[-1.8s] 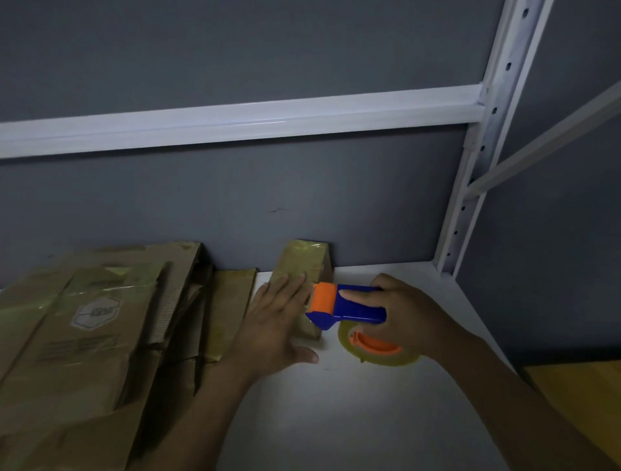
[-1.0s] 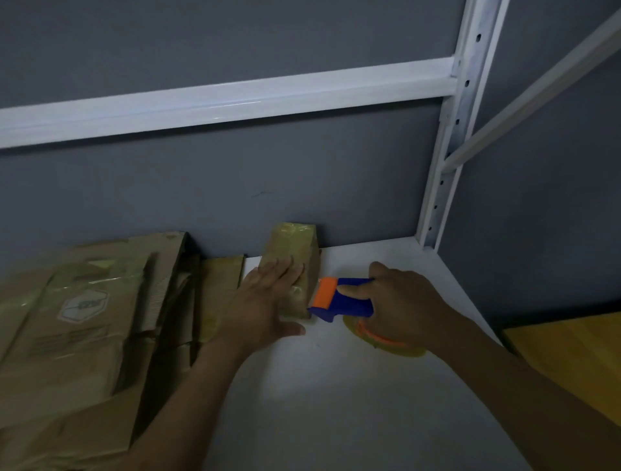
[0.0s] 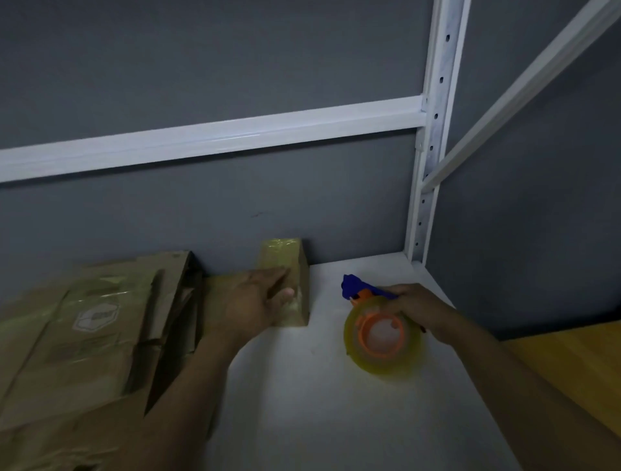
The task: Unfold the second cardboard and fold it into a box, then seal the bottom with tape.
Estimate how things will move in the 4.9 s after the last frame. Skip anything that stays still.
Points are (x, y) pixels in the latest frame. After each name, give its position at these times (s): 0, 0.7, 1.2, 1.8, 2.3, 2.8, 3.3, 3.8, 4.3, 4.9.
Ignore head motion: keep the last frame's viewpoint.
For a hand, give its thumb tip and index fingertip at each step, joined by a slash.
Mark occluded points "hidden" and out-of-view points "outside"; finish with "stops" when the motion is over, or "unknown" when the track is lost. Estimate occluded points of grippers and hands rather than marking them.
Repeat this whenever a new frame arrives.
blue and orange tape dispenser with tape roll: (380, 328) (337, 304) stops
narrow cardboard box with barcode label: (286, 282) (284, 285) (284, 285) (285, 286) (285, 287) (293, 303) (291, 309) (294, 308) (295, 307) (290, 287)
left hand: (295, 290)/(284, 279) (283, 285)/(283, 264) (263, 302)/(281, 290) (281, 319)/(281, 290) (279, 306)/(281, 287) (288, 317)/(277, 268) (297, 316)/(276, 283) (294, 311)/(268, 263) (296, 315)/(260, 283) (255, 287)/(248, 292)
right hand: (372, 315)/(366, 296) (302, 290)/(298, 292) (309, 303)/(294, 270) (300, 308)/(292, 274) (290, 302)/(292, 288) (329, 292)/(314, 279) (292, 294)/(293, 294) (307, 282)/(304, 265) (315, 282)/(335, 267) (323, 258)/(329, 267)

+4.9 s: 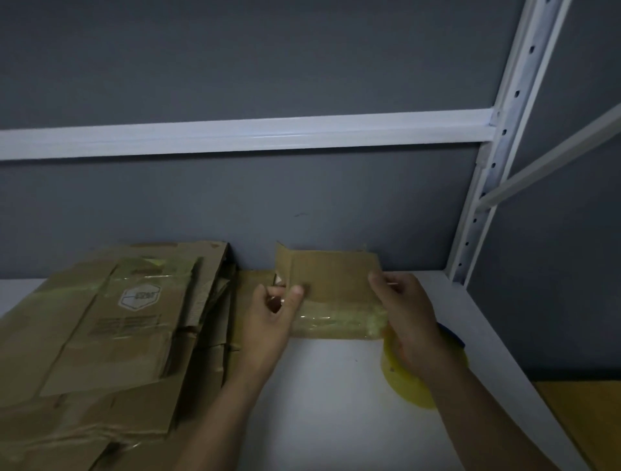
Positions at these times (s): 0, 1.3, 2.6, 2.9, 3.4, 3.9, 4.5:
narrow cardboard box with barcode label: (332, 294) (322, 316) (268, 282) (161, 296) outside outside outside
left hand: (297, 290)/(289, 294) (302, 314)/(294, 297) (229, 334)/(193, 259) outside outside outside outside
right hand: (371, 269)/(374, 278) (354, 292)/(361, 290) (294, 270)/(294, 242) (93, 290)/(116, 269) outside outside outside

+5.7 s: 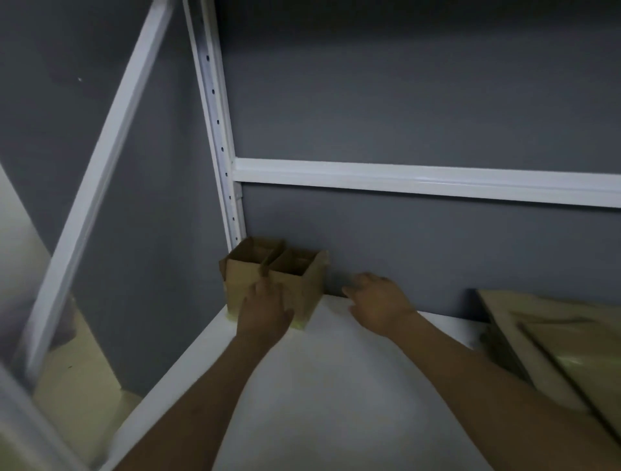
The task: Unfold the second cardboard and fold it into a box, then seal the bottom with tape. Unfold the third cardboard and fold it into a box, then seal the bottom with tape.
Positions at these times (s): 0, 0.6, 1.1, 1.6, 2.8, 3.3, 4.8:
cardboard box with hexagon logo: (577, 364) (613, 405) (612, 421) outside outside outside outside
left hand: (292, 303)/(276, 285) (562, 392)/(522, 360) outside outside outside outside outside
right hand: (351, 300)/(345, 285) outside outside outside outside outside outside

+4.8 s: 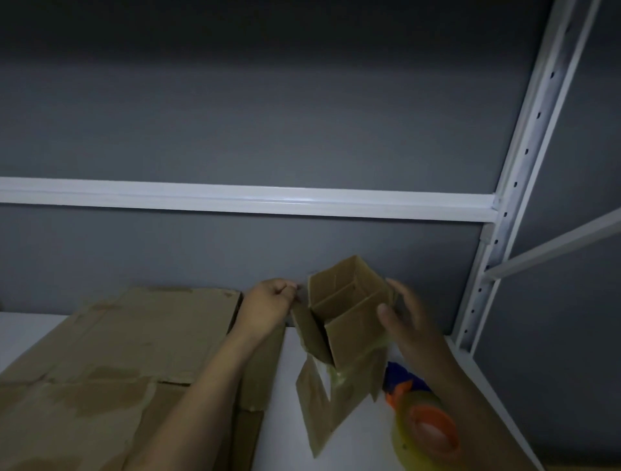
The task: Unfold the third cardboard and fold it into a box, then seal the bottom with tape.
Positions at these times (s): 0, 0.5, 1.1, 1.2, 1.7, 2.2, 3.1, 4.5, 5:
blue and orange tape dispenser with tape roll: (425, 418) (425, 418) (425, 418) (425, 418) (425, 418) (425, 418) (425, 418) (385, 318) (382, 319)
cardboard box with hexagon logo: (344, 345) (333, 361) (305, 372) (303, 372) (305, 376) (318, 381) (339, 387) (354, 379) (354, 379)
left hand: (291, 284)/(299, 299) (334, 320)/(335, 327) (296, 350)/(295, 338) (293, 360)/(296, 338) (292, 350)/(289, 354) (312, 349)/(270, 305) (357, 354)/(339, 328) (335, 273)/(352, 292) (313, 282)/(320, 288)
right hand: (379, 303)/(381, 278) (370, 322)/(393, 289) (354, 322)/(335, 326) (350, 325)/(329, 329) (335, 325)/(331, 325) (347, 362)/(354, 312) (375, 356)/(373, 331) (393, 316)/(409, 295) (384, 322)/(375, 276)

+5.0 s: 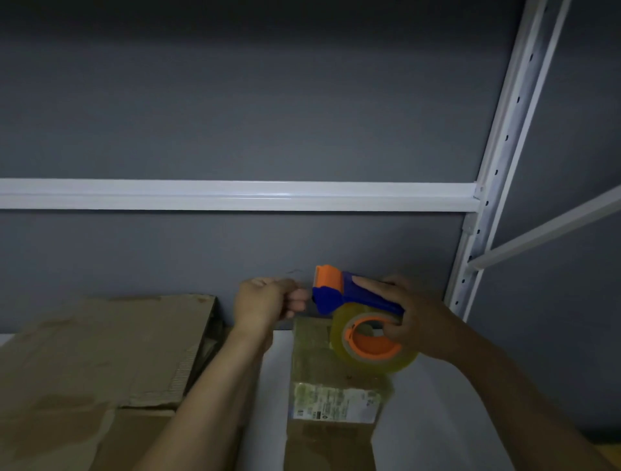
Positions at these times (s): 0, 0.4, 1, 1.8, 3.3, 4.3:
blue and orange tape dispenser with tape roll: (367, 320) (372, 324) (375, 335) (358, 338) (395, 352) (403, 402)
cardboard box with hexagon logo: (333, 390) (333, 390) (333, 390) (332, 403) (340, 393) (348, 396)
left hand: (291, 284)/(299, 290) (291, 309)/(302, 314) (290, 336)/(298, 350) (340, 384)/(320, 316) (345, 402)/(330, 317) (351, 410)/(349, 327)
right hand: (369, 324)/(357, 274) (373, 323)/(360, 275) (351, 326)/(337, 295) (327, 326)/(323, 306) (364, 338)/(358, 315) (389, 396)/(388, 351)

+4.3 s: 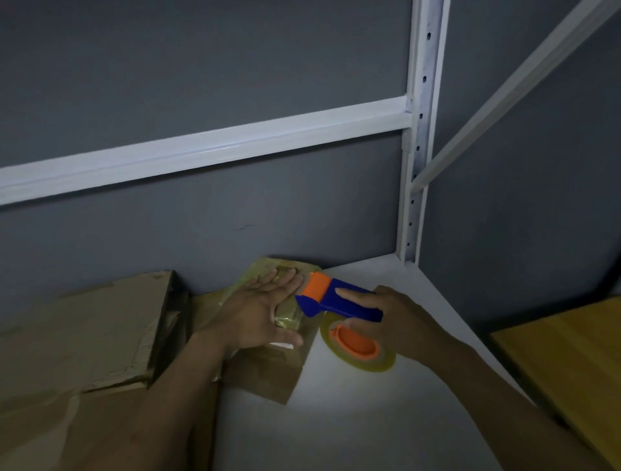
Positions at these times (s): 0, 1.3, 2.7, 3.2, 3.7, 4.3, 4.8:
blue and orange tape dispenser with tape roll: (349, 322) (366, 354) (387, 339) stops
cardboard box with hexagon logo: (275, 328) (285, 340) (286, 329) (279, 322) (278, 325) (269, 333) (291, 313)
left hand: (304, 341)/(301, 268) (329, 330)/(308, 269) (303, 335)/(292, 272) (301, 330)/(290, 270) (305, 329)/(290, 268) (247, 288)/(244, 276) (281, 314)/(266, 277)
right hand: (341, 321)/(338, 281) (349, 323)/(352, 309) (330, 283)/(323, 290) (303, 295)/(300, 300) (298, 289)/(286, 297) (289, 314)/(286, 286) (330, 280)/(324, 256)

